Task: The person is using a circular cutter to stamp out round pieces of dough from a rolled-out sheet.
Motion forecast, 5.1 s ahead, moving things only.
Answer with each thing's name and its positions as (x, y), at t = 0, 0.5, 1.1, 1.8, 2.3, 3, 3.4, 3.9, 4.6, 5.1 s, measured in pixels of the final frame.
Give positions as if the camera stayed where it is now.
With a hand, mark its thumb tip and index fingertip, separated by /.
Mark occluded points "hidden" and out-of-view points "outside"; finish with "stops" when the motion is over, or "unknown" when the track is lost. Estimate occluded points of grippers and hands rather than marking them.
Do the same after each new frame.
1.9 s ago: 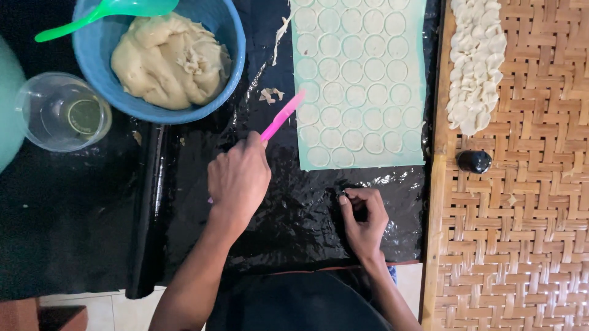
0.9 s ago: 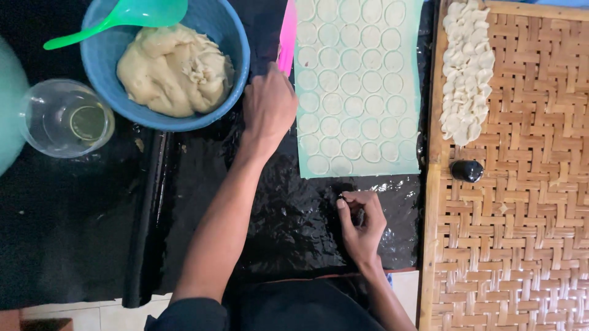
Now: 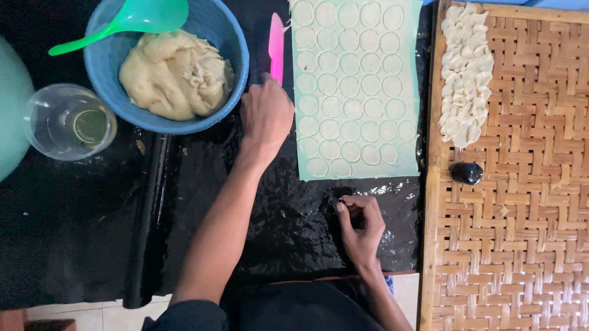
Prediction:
pink spatula: (276, 70) (256, 178) (269, 109) (244, 134) (195, 129) (171, 116) (246, 136) (317, 164) (394, 184) (403, 193)
bunch of dough scraps: (265, 100) (265, 100) (265, 62) (233, 81) (181, 63) hidden hidden hidden hidden hidden
round dough piece: (306, 84) (306, 84) hidden hidden hidden hidden hidden hidden (303, 72) (319, 87)
round dough piece: (306, 62) (306, 62) hidden hidden hidden hidden hidden hidden (309, 49) (329, 62)
left hand: (276, 84)/(272, 89) (256, 184)/(257, 188) (266, 116)/(274, 123) (243, 148)/(253, 154) (189, 139)/(211, 149) (191, 156)/(177, 112) (248, 168)/(243, 131) (314, 185)/(309, 165) (291, 14)/(286, 31) (299, 53)/(313, 55)
right hand: (341, 204)/(346, 199) (332, 167)/(335, 156) (289, 43)/(271, 38) (283, 97)/(253, 75) (250, 110)/(227, 85) (325, 166)/(316, 145) (319, 198)/(318, 181) (313, 178)/(295, 172) (390, 190)/(371, 186) (395, 199)/(375, 196)

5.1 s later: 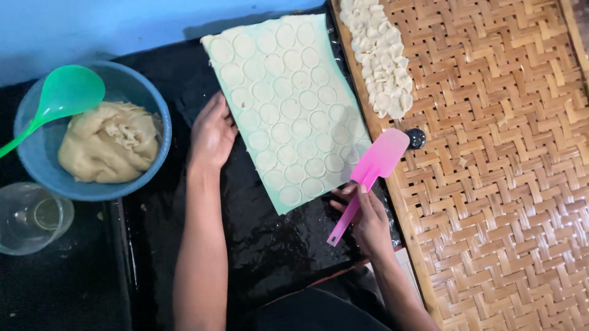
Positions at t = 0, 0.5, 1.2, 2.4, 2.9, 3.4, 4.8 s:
pink spatula: (369, 178) (448, 130) (371, 152) (318, 149) (317, 158) (311, 156) (449, 148)
green sheet with stamped dough: (286, 109) (295, 113) (298, 132) (303, 126) (302, 123) (302, 123) (299, 127)
black round cutter: (415, 139) (425, 143) (466, 133) stops
round dough piece: (249, 119) (246, 136) (250, 135) (259, 136) (258, 134) (257, 134) (429, 101)
round dough piece: (241, 97) (241, 114) (247, 114) (254, 114) (253, 112) (253, 112) (248, 111)
left hand: (220, 97)/(235, 93) (230, 117)/(236, 111) (230, 118)/(240, 108) (235, 119)/(249, 106) (233, 117)/(248, 104) (235, 117)/(250, 104) (239, 131)/(245, 102)
right hand: (365, 187)/(346, 191) (414, 142)/(446, 133) (377, 163)/(374, 153) (319, 158)/(325, 163) (316, 167)/(324, 172) (312, 165)/(318, 171) (447, 153)/(439, 161)

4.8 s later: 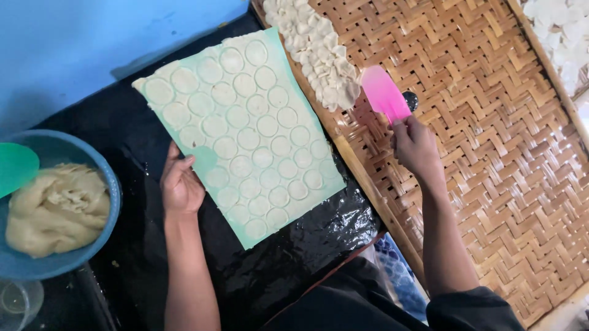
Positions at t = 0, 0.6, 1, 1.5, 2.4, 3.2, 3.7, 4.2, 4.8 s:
pink spatula: (398, 114) (401, 113) (409, 111) (415, 101) (285, 147) (286, 138) (287, 153) (283, 147) (287, 139)
green sheet with stamped dough: (245, 138) (248, 141) (243, 142) (274, 135) (280, 130) stops
round dough piece: (364, 75) (362, 82) (353, 85) stops
round dough piece: (191, 137) (195, 137) (190, 139) (221, 128) (226, 121) stops
left hand: (189, 160)/(186, 129) (191, 160)/(190, 131) (188, 161)/(185, 129) (215, 150)/(215, 122) (215, 143)/(224, 118) stops
right hand: (397, 120)/(394, 129) (400, 120)/(404, 129) (405, 127)/(416, 125) (413, 112)/(415, 108) (289, 161)/(293, 162) (291, 152)/(301, 149) (289, 168)/(299, 167) (287, 160)/(297, 165) (294, 149)/(300, 149)

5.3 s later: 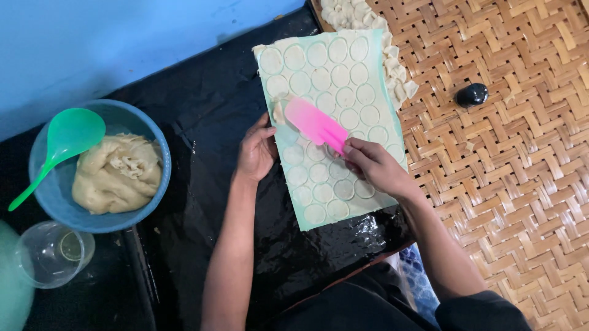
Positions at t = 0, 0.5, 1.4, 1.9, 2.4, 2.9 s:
pink spatula: (335, 140) (324, 110) (283, 101) (281, 95) (305, 84) (327, 111)
right hand: (345, 150)/(343, 162) (314, 142)/(332, 137) (285, 121)/(295, 115) (283, 120)/(291, 114) (299, 109)/(304, 106) (332, 125)/(337, 124)

